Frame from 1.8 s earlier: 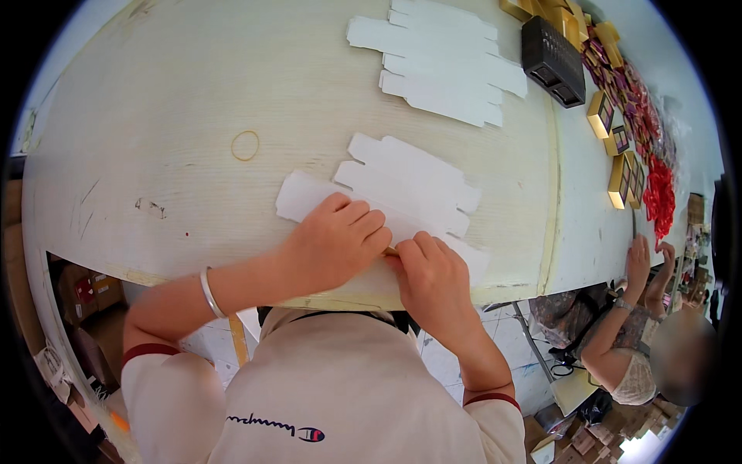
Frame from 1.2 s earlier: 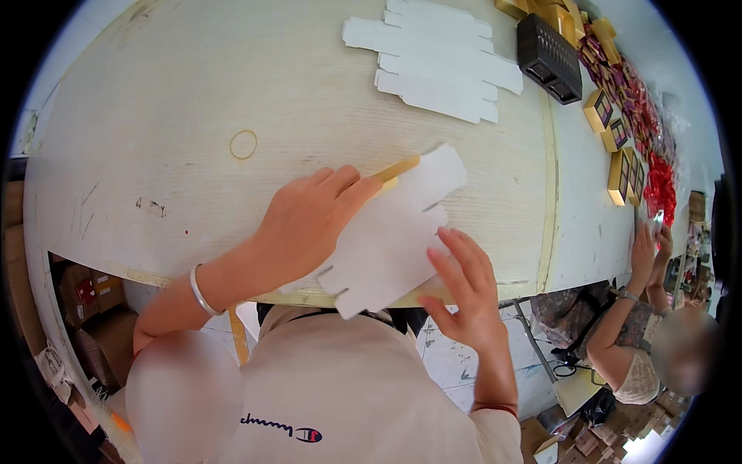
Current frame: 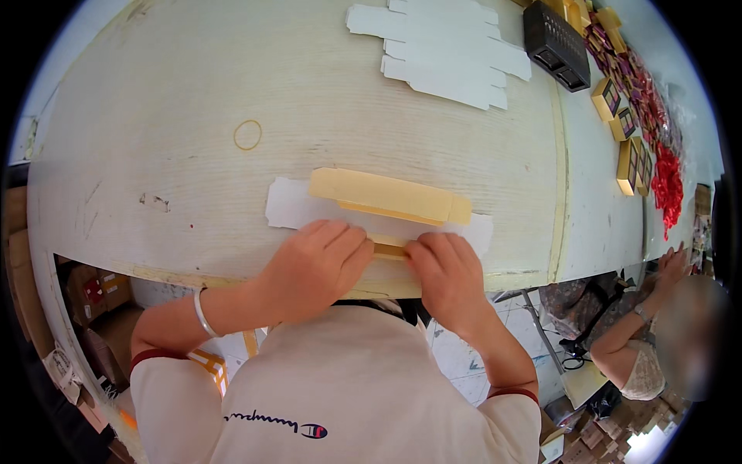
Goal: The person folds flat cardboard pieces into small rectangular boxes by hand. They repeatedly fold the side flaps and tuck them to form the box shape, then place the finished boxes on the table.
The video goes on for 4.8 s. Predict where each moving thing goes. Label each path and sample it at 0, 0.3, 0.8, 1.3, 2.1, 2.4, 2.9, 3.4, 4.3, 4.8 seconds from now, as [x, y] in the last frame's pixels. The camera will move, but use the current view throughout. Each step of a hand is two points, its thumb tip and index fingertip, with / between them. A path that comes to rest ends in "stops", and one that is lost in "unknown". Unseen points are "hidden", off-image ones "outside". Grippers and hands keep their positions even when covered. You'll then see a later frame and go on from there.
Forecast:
white and gold cardboard box blank: [383, 224] [390, 221] [402, 209] [413, 205] [412, 194] [406, 196] [397, 194] [392, 187] [398, 188] [403, 193]
left hand: [354, 259]/[361, 241] [354, 231]/[366, 205] [362, 216]/[384, 204] [377, 270]/[385, 245] [391, 260]/[391, 253] [388, 260]/[388, 251] [381, 252]/[392, 242] [387, 256]/[389, 232] [371, 258]/[385, 243] [365, 262]/[376, 253]
right hand: [411, 261]/[410, 247] [419, 252]/[410, 242] [418, 255]/[409, 244] [410, 273]/[424, 267] [403, 283]/[412, 259] [400, 285]/[400, 281] [418, 268]/[420, 263] [409, 255]/[416, 241] [407, 258]/[405, 240] [400, 270]/[401, 256]

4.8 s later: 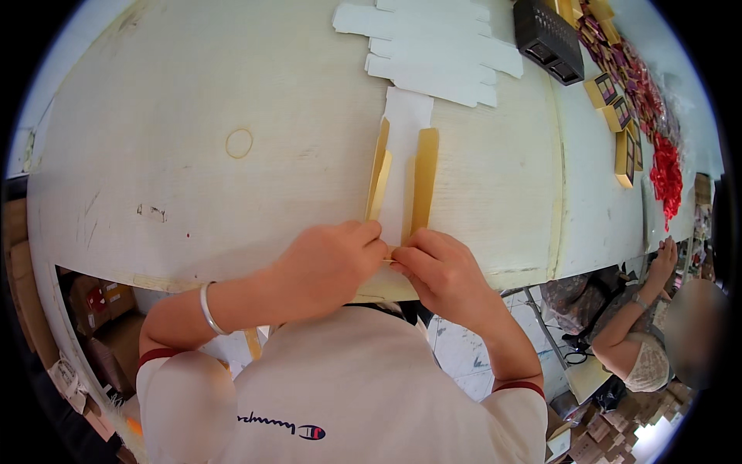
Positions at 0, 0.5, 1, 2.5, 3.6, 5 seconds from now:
white and gold cardboard box blank: [397, 195] [400, 199] [413, 201] [389, 189] [393, 210] [405, 200]
left hand: [360, 264]/[371, 256] [385, 182]/[399, 165] [379, 213]/[405, 207] [377, 256]/[374, 255] [373, 277]/[360, 268] [366, 256]/[379, 244]
right hand: [396, 272]/[396, 258] [393, 257]/[391, 247] [403, 262]/[400, 253] [399, 297]/[395, 275] [401, 273]/[404, 258] [400, 273]/[390, 266]

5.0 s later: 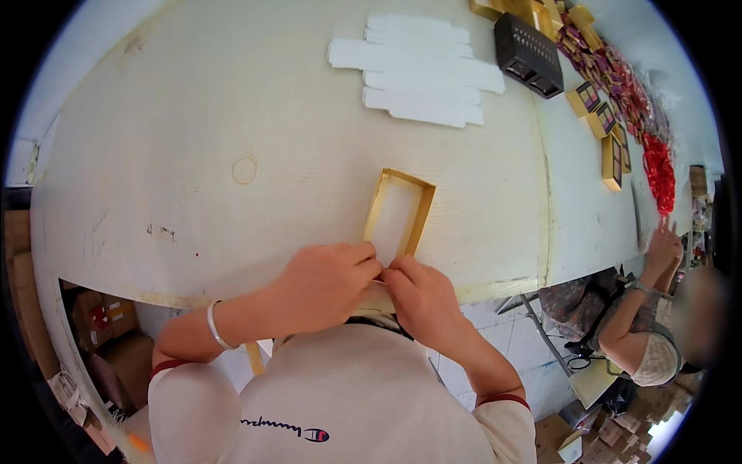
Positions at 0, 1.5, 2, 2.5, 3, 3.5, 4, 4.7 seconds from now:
white and gold cardboard box blank: [397, 220] [547, 67] hidden hidden hidden hidden hidden hidden
white and gold cardboard box blank: [420, 66] [420, 66] [410, 74] [434, 55] [384, 232] [382, 239] [384, 235] [371, 246]
left hand: [362, 274]/[373, 261] [320, 242]/[334, 166] [319, 249]/[331, 220] [345, 263]/[350, 245] [359, 299]/[365, 288] [374, 288]/[376, 263] [360, 264]/[359, 255] [346, 221]/[370, 200]
right hand: [395, 289]/[385, 282] [546, 156]/[577, 111] [428, 134]/[424, 105] [468, 115]/[460, 93] [405, 299]/[403, 282] [403, 292]/[404, 269] [409, 271]/[405, 268] [405, 299]/[403, 266]

